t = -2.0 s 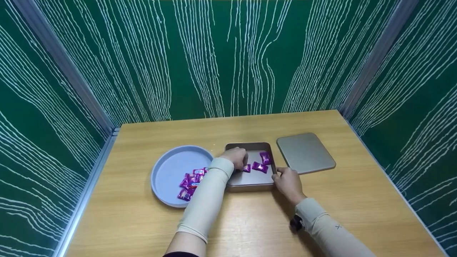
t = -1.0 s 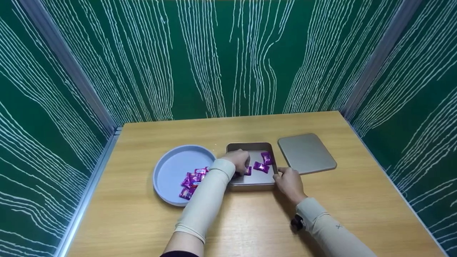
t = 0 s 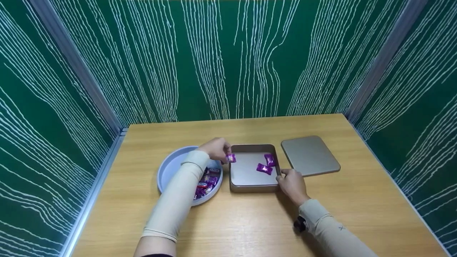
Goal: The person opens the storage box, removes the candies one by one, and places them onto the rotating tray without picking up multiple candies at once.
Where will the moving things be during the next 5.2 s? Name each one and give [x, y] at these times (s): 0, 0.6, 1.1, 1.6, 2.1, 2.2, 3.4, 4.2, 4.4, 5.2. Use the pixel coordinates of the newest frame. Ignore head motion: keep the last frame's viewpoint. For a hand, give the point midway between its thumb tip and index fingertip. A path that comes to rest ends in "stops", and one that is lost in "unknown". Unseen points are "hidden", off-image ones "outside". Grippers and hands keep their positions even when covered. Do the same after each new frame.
purple wrapped candy: [231, 158] [212, 163] [206, 169] [207, 169] [208, 166] stops
left hand: [237, 160] [220, 163] [213, 168] [215, 167] [232, 153] [235, 152] [271, 163] [273, 173] [269, 175] [264, 171]

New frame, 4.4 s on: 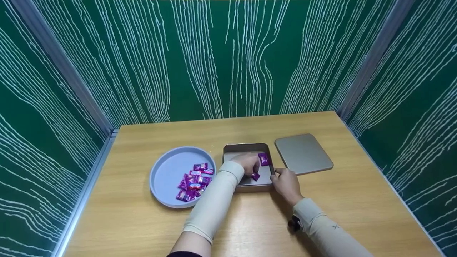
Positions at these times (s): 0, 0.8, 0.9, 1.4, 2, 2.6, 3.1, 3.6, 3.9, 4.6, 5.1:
purple wrapped candy: [256, 176] [251, 171] [249, 170] [236, 165] [216, 163] [202, 165] [196, 169] [195, 171] stops
left hand: [263, 174] [258, 171] [257, 171] [243, 165] [225, 163] [211, 165] [206, 168] [208, 166] [215, 158] [243, 152] [256, 153]

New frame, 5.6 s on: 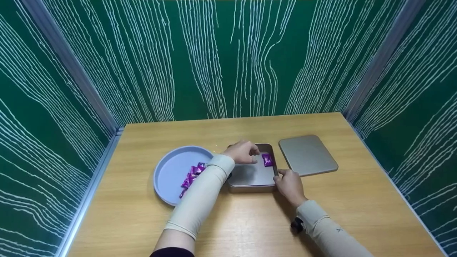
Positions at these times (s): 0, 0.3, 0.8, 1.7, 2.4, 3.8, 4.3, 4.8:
purple wrapped candy: [268, 160] [268, 160] [268, 161] [269, 164] [262, 171] [262, 176] [262, 169] [258, 157]
left hand: [267, 157] [270, 158] [272, 161] [276, 167] [267, 170] [265, 173] [269, 168] [265, 157]

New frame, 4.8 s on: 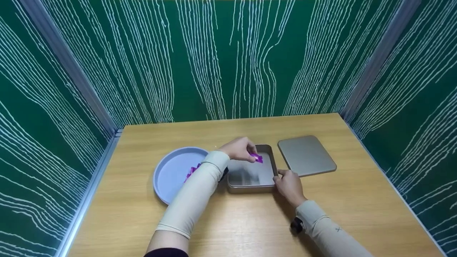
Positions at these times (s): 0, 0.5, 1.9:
purple wrapped candy: [257, 158] [240, 149] [197, 170]
left hand: [264, 158] [247, 149] [202, 170]

